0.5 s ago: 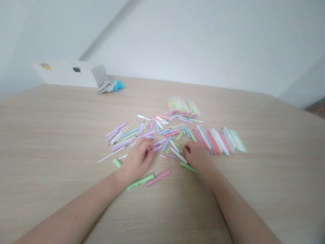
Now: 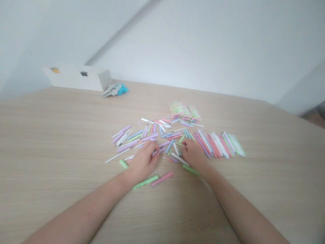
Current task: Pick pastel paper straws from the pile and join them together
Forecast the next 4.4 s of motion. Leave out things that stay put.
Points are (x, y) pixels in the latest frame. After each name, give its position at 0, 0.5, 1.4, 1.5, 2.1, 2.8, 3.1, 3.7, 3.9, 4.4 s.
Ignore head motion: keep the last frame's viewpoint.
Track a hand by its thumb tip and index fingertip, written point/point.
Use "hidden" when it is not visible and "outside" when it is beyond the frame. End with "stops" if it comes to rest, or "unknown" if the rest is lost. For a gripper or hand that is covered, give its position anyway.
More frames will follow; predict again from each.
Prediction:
light blue pen barrel: (169, 147) (169, 147) (173, 141) (172, 144) (165, 152) (168, 153) stops
left hand: (157, 153)/(160, 154) (158, 153)/(160, 155) (160, 160)/(163, 161) (160, 157)/(163, 156) (160, 154)/(164, 151) (160, 157)/(165, 157) (160, 158)/(164, 161) (161, 153)/(167, 148) (162, 152)/(164, 151) (161, 151)/(163, 151)
right hand: (186, 147)/(182, 144) (188, 140)/(186, 138) (182, 147)/(176, 146) (181, 149)/(175, 148) (173, 156)/(170, 153) (178, 151)/(173, 150) (179, 149)/(174, 148) (176, 150)/(175, 153) (176, 151)/(175, 154) (176, 152)/(175, 158)

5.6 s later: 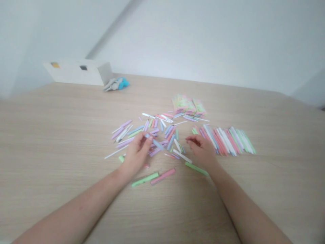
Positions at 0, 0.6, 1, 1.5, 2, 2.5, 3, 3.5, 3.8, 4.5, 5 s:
light blue pen barrel: (156, 143) (148, 146) (142, 141) hidden hidden hidden hidden hidden hidden (153, 141) (156, 149)
thin white pen refill: hidden hidden hidden hidden hidden hidden hidden hidden (151, 151) (185, 142) (184, 141)
lilac pen tube: (157, 150) (157, 150) (157, 150) hidden hidden hidden hidden hidden (165, 166) (166, 159) (166, 159)
left hand: (154, 137)/(154, 139) (147, 134)/(148, 140) (139, 130)/(142, 136) (132, 126)/(137, 131) (133, 127)/(138, 133) (135, 126)/(139, 133) (135, 127)/(139, 134) (136, 127)/(140, 134) (134, 127)/(139, 132) (159, 142)/(161, 139) (163, 150)/(167, 144)
right hand: (189, 142)/(186, 141) (191, 145)/(185, 143) (185, 148)/(181, 146) (160, 152)/(154, 153) (150, 155)/(149, 154) (148, 154)/(149, 153) (149, 157)/(150, 156) (149, 157)/(149, 156) (155, 153)/(151, 153) (182, 139)/(177, 137) (177, 142)/(170, 147)

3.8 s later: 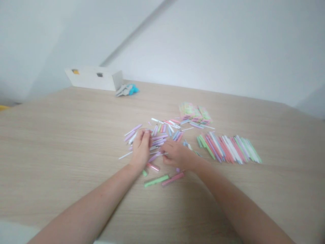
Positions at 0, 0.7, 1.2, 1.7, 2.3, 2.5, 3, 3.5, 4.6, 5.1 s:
light blue pen barrel: hidden (164, 145) (167, 152) (172, 158) (172, 159) (171, 158) (171, 157) (170, 157) hidden hidden
thin white pen refill: (161, 154) (195, 147) (194, 146) (187, 149) (182, 153) (181, 153) (183, 152) (180, 152) (180, 150) (166, 135)
lilac pen tube: (178, 169) (179, 162) stops
left hand: (148, 131)/(152, 136) (170, 146)/(171, 143) (174, 153)/(177, 149) (177, 160)/(183, 155) (178, 161)/(180, 163) (176, 159)/(179, 162) (177, 159)/(181, 159) (176, 158)/(176, 163) (176, 156)/(177, 161) (165, 142)/(166, 146)
right hand: (165, 156)/(162, 156) (191, 144)/(187, 142) (188, 147)/(181, 152) (182, 151)/(179, 158) (189, 146)/(185, 150) (187, 146)/(183, 150) (190, 145)/(185, 149) (186, 146)/(182, 151) (191, 143)/(185, 145) (177, 140)/(171, 139)

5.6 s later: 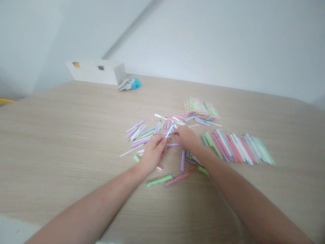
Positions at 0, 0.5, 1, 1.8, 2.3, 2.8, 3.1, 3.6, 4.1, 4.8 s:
thin white pen refill: (170, 131) (172, 133) (183, 146) (187, 154) (186, 155) (187, 153) (181, 145) (175, 138) (166, 130) (170, 130)
left hand: (168, 139)/(170, 143) (169, 141)/(170, 147) (174, 152)/(177, 157) (177, 158)/(178, 162) (178, 159)/(182, 160) (178, 157)/(181, 159) (174, 150)/(177, 153) (170, 144)/(171, 148) (164, 137)/(166, 140) (165, 138)/(168, 140)
right hand: (176, 135)/(173, 134) (176, 135)/(175, 137) (198, 145)/(195, 142) (203, 152)/(199, 149) (196, 154)/(196, 154) (200, 150)/(195, 147) (208, 144)/(204, 143) (189, 157)/(182, 151) (188, 158)/(181, 152) (175, 127)/(175, 129)

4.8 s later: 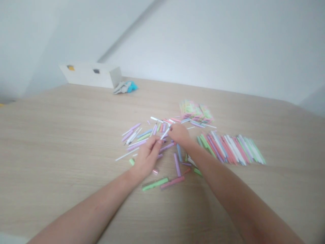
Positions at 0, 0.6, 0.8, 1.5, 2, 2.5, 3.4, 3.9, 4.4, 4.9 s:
light blue pen barrel: hidden hidden (162, 152) (166, 159) (170, 160) (171, 161) (172, 161) (173, 161) (168, 158) (168, 158)
thin white pen refill: (166, 133) (171, 138) (175, 144) (182, 152) hidden hidden hidden hidden (182, 152) (182, 152)
light blue tapered pen tube: hidden (183, 128) (197, 140) (207, 144) (188, 154) (188, 154) (188, 157) (190, 155) (208, 143) (199, 150)
left hand: (161, 141)/(165, 143) (165, 145)/(168, 149) (169, 151)/(171, 153) (173, 158)/(176, 160) (174, 161)/(180, 156) (176, 163)/(181, 157) (175, 165)/(178, 160) (175, 163)/(177, 160) (174, 158)/(176, 161) (174, 158)/(175, 163)
right hand: (171, 130)/(171, 131) (180, 133)/(178, 139) (195, 142)/(194, 144) (206, 145)/(204, 145) (188, 156)/(185, 155) (185, 158)/(182, 157) (187, 162)/(188, 158) (188, 157)/(189, 155) (210, 140)/(208, 142) (196, 148)/(191, 146)

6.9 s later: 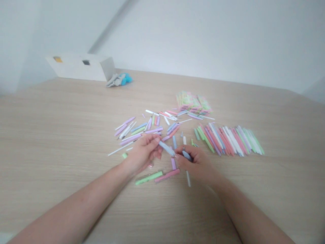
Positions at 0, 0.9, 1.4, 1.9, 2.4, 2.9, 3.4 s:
light blue pen barrel: (167, 148) (174, 143) (185, 139) (181, 145) (180, 164) (176, 173) (175, 175)
thin white pen refill: (188, 177) (189, 162) (196, 157) (192, 158) (188, 171) (187, 175) (186, 178)
light blue tapered pen tube: (187, 155) (197, 144) (208, 137) (203, 141) (192, 144) (187, 151) (186, 153)
left hand: (165, 139)/(162, 141) (162, 143)/(167, 145) (166, 148)/(170, 145) (168, 149)/(171, 145) (172, 151)/(171, 148) (171, 152)/(174, 147) (171, 148)/(172, 149)
right hand: (176, 156)/(176, 161) (187, 141)/(183, 142) (197, 133)/(193, 136) (194, 137)/(191, 140) (181, 143)/(179, 151) (175, 151)/(173, 157) (173, 153)/(171, 158)

